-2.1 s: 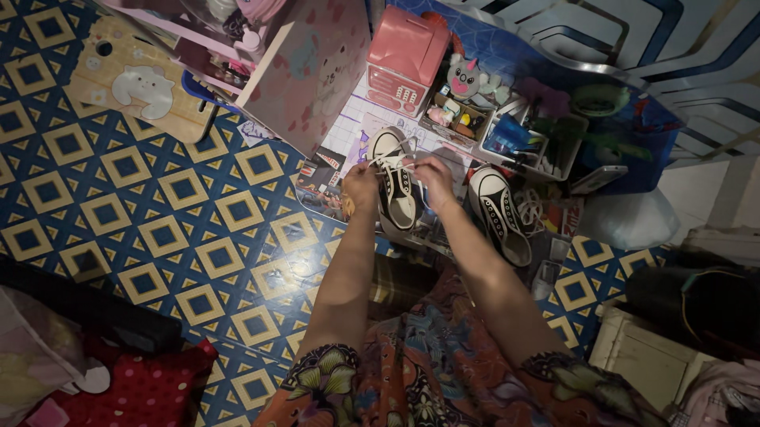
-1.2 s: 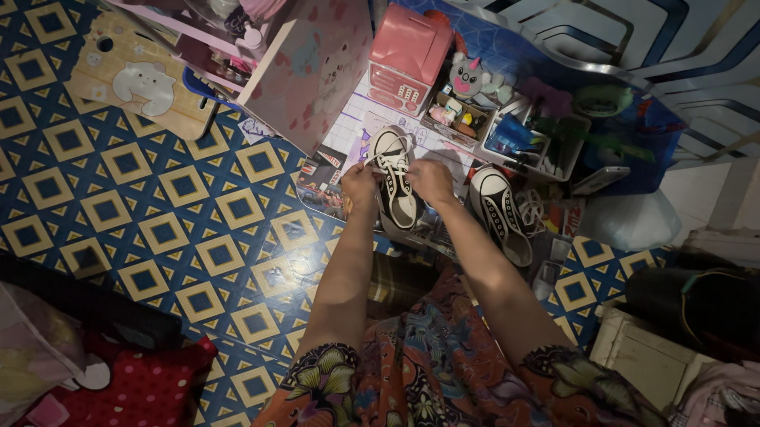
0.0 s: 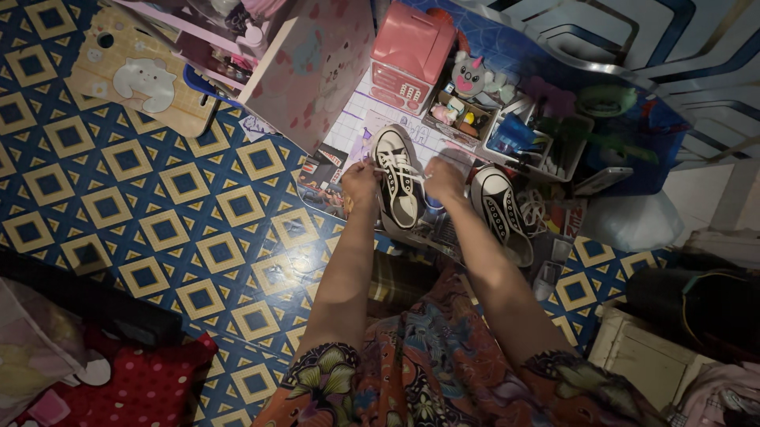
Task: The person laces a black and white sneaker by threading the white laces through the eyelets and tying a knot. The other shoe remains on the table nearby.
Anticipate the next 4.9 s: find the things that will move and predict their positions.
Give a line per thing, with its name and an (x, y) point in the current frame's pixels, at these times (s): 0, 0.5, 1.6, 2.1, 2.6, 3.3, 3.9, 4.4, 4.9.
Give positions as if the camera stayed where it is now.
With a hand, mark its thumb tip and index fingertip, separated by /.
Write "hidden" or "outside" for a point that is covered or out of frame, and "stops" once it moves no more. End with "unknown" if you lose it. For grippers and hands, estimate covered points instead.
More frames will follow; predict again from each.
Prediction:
white shoelace: (398, 167) (395, 165) (396, 165) (401, 167) (403, 168) (409, 172) (417, 174) stops
left hand: (371, 164)/(374, 162) (369, 159)/(374, 162) (375, 165)/(374, 163) (380, 170)/(378, 163) (383, 172)/(382, 165) (393, 170)/(384, 166) (399, 182)/(392, 172) (409, 181)/(408, 174) (391, 165)/(394, 158)
right hand: (432, 181)/(427, 174) (414, 174)/(412, 173) (411, 181)/(415, 172) (422, 178)/(426, 172) (431, 178)/(431, 175) (438, 193)/(436, 190) (456, 166)/(463, 156) (456, 143)/(459, 142) (442, 156)/(441, 154)

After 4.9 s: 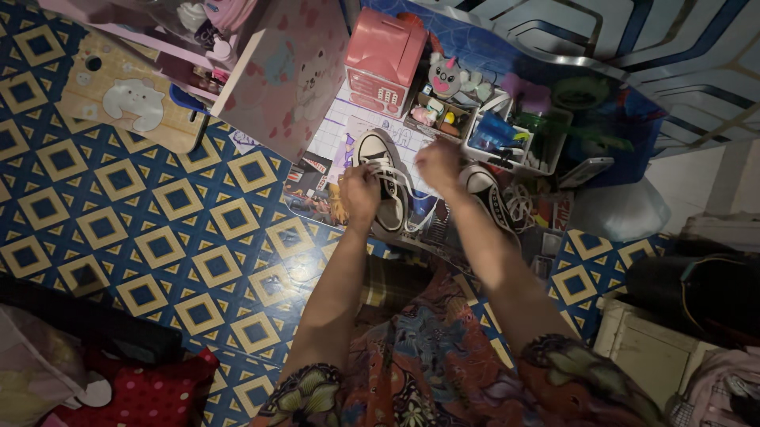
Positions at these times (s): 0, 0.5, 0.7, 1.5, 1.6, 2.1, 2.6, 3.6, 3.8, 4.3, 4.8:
white shoelace: (399, 179) (405, 175) (419, 171) (412, 154) (416, 161) (426, 161) (416, 147) (393, 166) (392, 166) (391, 168) (392, 173)
left hand: (368, 174)/(370, 168) (404, 174)/(404, 177) (417, 168)/(416, 174) (386, 130)/(387, 137) (402, 143)/(402, 151) (429, 151)/(430, 166) (393, 126)/(376, 115) (382, 176)/(382, 172) (381, 175)/(379, 175) (387, 175)/(382, 182) (388, 180)/(391, 181)
right hand: (420, 162)/(419, 160) (418, 175)/(416, 176) (434, 175)/(432, 177) (442, 170)/(434, 173) (439, 169)/(432, 170) (434, 162)/(430, 167) (440, 169)/(432, 170) (402, 173)/(395, 167) (400, 174)/(395, 169) stops

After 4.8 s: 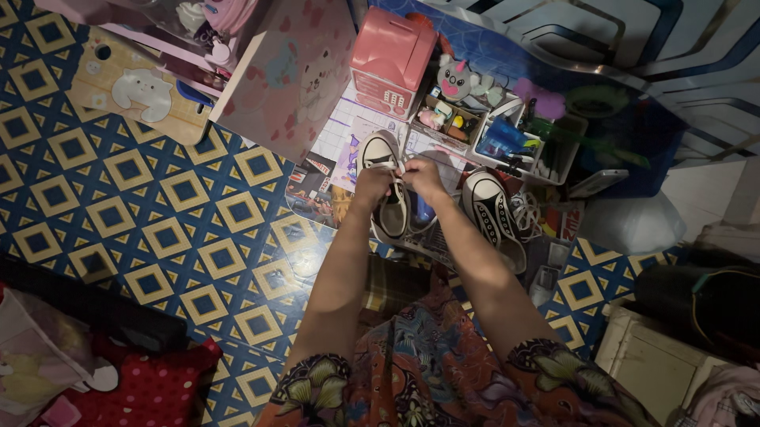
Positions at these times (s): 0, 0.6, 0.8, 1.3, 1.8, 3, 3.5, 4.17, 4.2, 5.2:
white shoelace: (395, 172) (394, 174) (391, 178) (392, 173) (393, 170) (384, 176) (387, 175) (386, 175) (386, 175) (379, 178)
left hand: (391, 178)/(394, 180) (389, 177)/(384, 182) (385, 175)/(380, 183) (391, 176)/(386, 179) (392, 175)/(390, 176) (373, 187)/(370, 171) (380, 177)/(376, 170) (375, 178)/(371, 171) (374, 178)/(370, 171) (357, 184)/(356, 183)
right hand: (402, 177)/(399, 173) (408, 179)/(407, 168) (400, 191)/(400, 182) (399, 184)/(392, 169) (394, 187)/(396, 169) (392, 196)/(392, 177) (395, 189)/(395, 180) (398, 188)/(396, 178) stops

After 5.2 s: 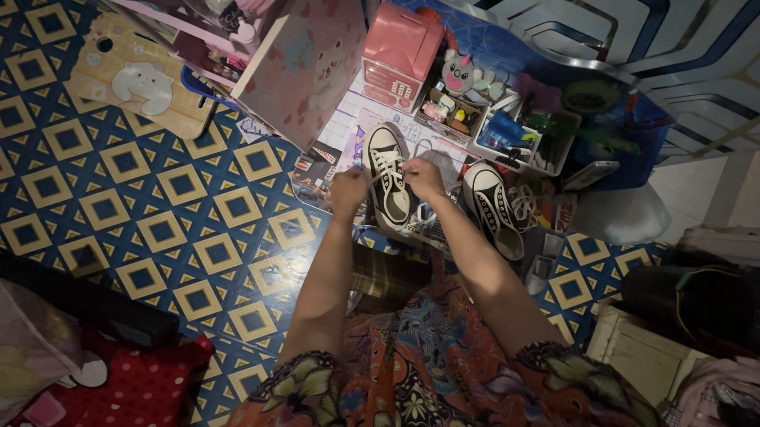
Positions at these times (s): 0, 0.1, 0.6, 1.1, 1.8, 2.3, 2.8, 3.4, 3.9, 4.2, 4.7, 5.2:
left hand: (363, 173)/(362, 172) (376, 171)/(374, 169) (385, 175)/(381, 172) (367, 174)/(368, 176) (381, 172)/(374, 175) (391, 160)/(392, 156) (395, 178)/(396, 175) (396, 172)/(401, 168) (384, 170)/(385, 170) (353, 174)/(356, 178) (380, 174)/(376, 169) (375, 178)/(371, 178)
right hand: (406, 177)/(404, 168) (407, 176)/(404, 168) (408, 176)/(405, 167) (408, 177)/(405, 167) (408, 177)/(406, 167) (398, 171)/(396, 158) (403, 160)/(399, 156) (400, 164)/(398, 168) (401, 173)/(397, 167) (407, 172)/(402, 162) stops

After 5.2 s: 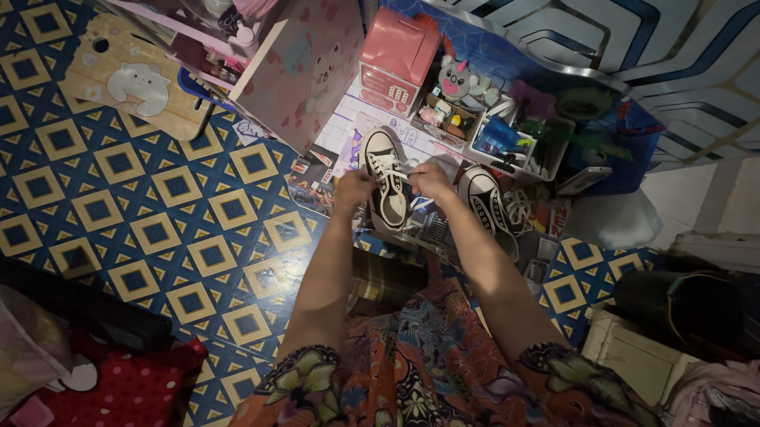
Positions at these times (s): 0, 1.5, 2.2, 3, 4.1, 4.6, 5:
left hand: (375, 182)/(370, 182) (361, 177)/(359, 182) (369, 181)/(368, 188) (348, 190)/(346, 185) (363, 163)/(367, 169) (341, 172)/(337, 166) (365, 177)/(365, 173)
right hand: (411, 178)/(410, 179) (411, 179)/(410, 182) (412, 179)/(410, 181) (413, 179)/(412, 181) (386, 159)/(384, 153) (433, 186)/(430, 185) (432, 194)/(430, 185)

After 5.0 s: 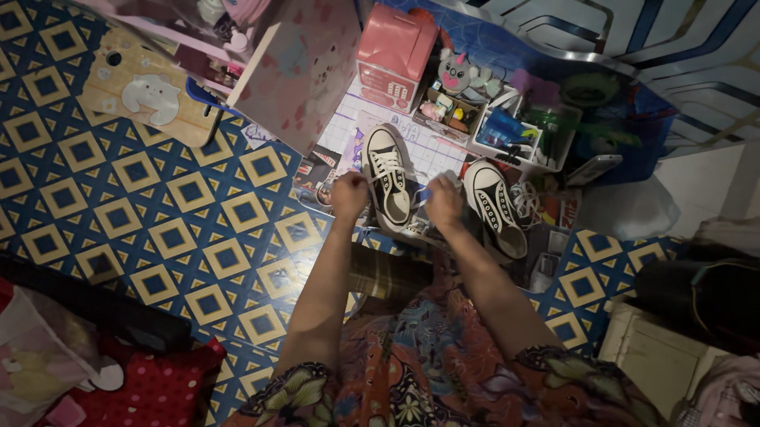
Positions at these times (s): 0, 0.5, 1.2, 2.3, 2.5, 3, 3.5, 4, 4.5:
white shoelace: (386, 167) (398, 170) (401, 153) (408, 138) (405, 147) (388, 167) (389, 168) (389, 169) (383, 175)
left hand: (362, 182)/(362, 178) (391, 182)/(391, 179) (368, 132)/(375, 136) (396, 116)/(401, 104) (395, 139)/(400, 118) (385, 184)/(384, 181) (390, 185)/(393, 180) (392, 183)/(391, 182) (352, 191)/(356, 195)
right hand: (430, 197)/(428, 187) (416, 179)/(416, 179) (449, 174)/(444, 178) (422, 173)/(416, 169) (414, 176)/(407, 171) (403, 174)/(402, 168) (403, 178)/(401, 171) (405, 177)/(401, 173) (422, 157)/(422, 160)

